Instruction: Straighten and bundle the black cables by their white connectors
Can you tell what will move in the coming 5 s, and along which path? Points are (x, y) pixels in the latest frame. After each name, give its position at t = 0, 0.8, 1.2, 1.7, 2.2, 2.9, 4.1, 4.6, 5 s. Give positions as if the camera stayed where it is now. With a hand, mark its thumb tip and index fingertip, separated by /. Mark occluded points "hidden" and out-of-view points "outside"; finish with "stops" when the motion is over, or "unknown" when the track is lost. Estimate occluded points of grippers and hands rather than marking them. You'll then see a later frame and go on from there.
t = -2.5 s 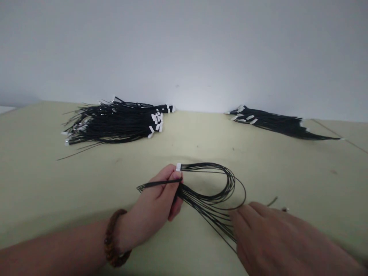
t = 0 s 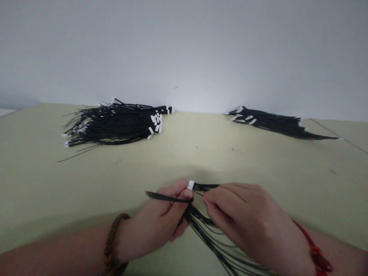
black wire harness with white connector: (198, 213) (193, 204) (197, 205) (200, 207) (198, 211) (198, 211) (197, 217) (195, 200) (196, 195)
left hand: (196, 192)/(191, 209) (193, 185)/(187, 203) (192, 185)/(188, 206) (189, 183)/(187, 202) (191, 188)/(189, 208) (197, 188)/(188, 209) (197, 194)/(192, 213) (187, 178)/(183, 196) (183, 172)/(178, 188)
right hand: (209, 204)/(211, 213) (200, 214)/(201, 226) (210, 204)/(212, 217) (314, 100)/(324, 107) (218, 200)/(227, 216) (214, 199)/(224, 215) (203, 208)/(208, 216) (221, 186)/(220, 185) unknown

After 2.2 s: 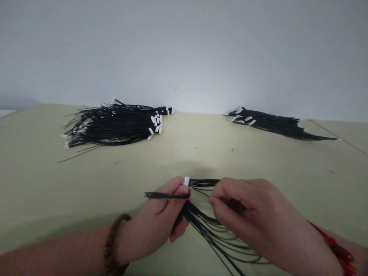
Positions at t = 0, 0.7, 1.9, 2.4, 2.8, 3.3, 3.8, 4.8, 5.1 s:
black wire harness with white connector: (197, 211) (197, 211) (196, 217) (194, 200) (195, 195) (195, 198) (194, 206) (197, 211) (197, 214)
left hand: (190, 188)/(188, 208) (196, 188)/(187, 209) (197, 194)/(191, 213) (186, 178)/(182, 196) (182, 172)/(178, 188) (187, 180)/(183, 200) (190, 191)/(187, 208) (187, 186)/(186, 205) (187, 188)/(187, 207)
right hand: (217, 200)/(226, 216) (213, 199)/(223, 214) (202, 208)/(207, 216) (220, 186)/(219, 185) unknown

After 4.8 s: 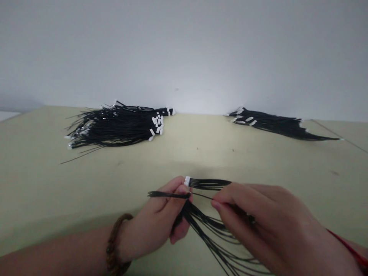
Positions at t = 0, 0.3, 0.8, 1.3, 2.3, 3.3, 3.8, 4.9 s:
black wire harness with white connector: (198, 212) (198, 215) (198, 215) (198, 214) (195, 205) (197, 208) (197, 211) (195, 197)
left hand: (187, 187)/(187, 205) (187, 188)/(188, 208) (189, 191)/(187, 211) (191, 193)/(189, 210) (192, 183)/(187, 203) (187, 186)/(186, 205) (189, 189)/(187, 209) (184, 174)/(182, 192)
right hand: (221, 206)/(225, 217) (220, 208)/(227, 221) (221, 209)/(227, 224) (218, 212)/(226, 227) (203, 217)/(204, 227) (233, 178)/(239, 196) (213, 200)/(220, 212) (252, 244)/(236, 242)

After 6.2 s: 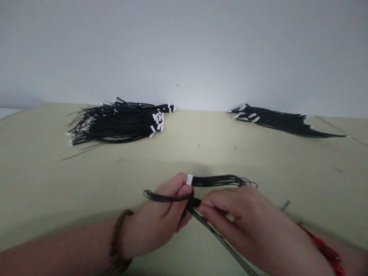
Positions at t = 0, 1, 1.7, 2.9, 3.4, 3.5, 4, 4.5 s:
black wire harness with white connector: (197, 202) (199, 204) (200, 211) (195, 202) (201, 202) (201, 202) (198, 205) (198, 207)
left hand: (195, 185)/(190, 205) (190, 180)/(188, 200) (190, 185)/(189, 203) (194, 183)/(188, 203) (190, 180)/(186, 198) (189, 180)/(186, 198) (187, 182)/(187, 202) (186, 184)/(187, 202)
right hand: (204, 207)/(211, 225) (226, 190)/(226, 196) (221, 210)/(223, 224) (206, 210)/(208, 225) (260, 187)/(257, 195) (279, 125)/(283, 137) (217, 197)/(223, 207) (219, 199)/(226, 210)

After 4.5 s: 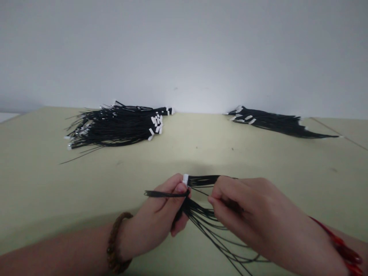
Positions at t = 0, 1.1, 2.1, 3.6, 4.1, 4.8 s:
black wire harness with white connector: (197, 208) (198, 209) (196, 202) (198, 209) (198, 213) (198, 217)
left hand: (185, 185)/(187, 203) (191, 188)/(188, 205) (185, 185)/(186, 204) (187, 186)/(187, 203) (186, 188)/(187, 209) (192, 192)/(192, 211)
right hand: (218, 200)/(225, 210) (209, 197)/(209, 202) (207, 219)/(200, 228) (223, 205)/(226, 214) (217, 213)/(221, 221) (217, 218)/(215, 226)

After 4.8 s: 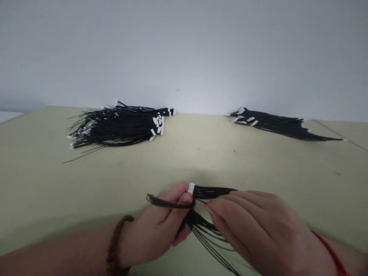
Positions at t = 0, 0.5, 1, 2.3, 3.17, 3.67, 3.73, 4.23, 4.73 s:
black wire harness with white connector: (200, 220) (200, 205) (198, 206) (197, 212) (198, 217) (199, 197) (199, 198) (201, 201) (200, 200)
left hand: (194, 195)/(193, 213) (188, 180)/(186, 200) (192, 183)/(187, 204) (186, 192)/(188, 213) (191, 197)/(188, 220) (184, 174)/(183, 189) (183, 175)/(184, 190) (184, 178)/(185, 191) (184, 179)/(183, 193)
right hand: (219, 222)/(217, 229) (226, 226)/(231, 238) (214, 223)/(213, 233) (215, 203)/(219, 212) (208, 205)/(211, 215) (248, 226)/(239, 238) (241, 225)/(235, 238) (246, 219)/(245, 245) unknown

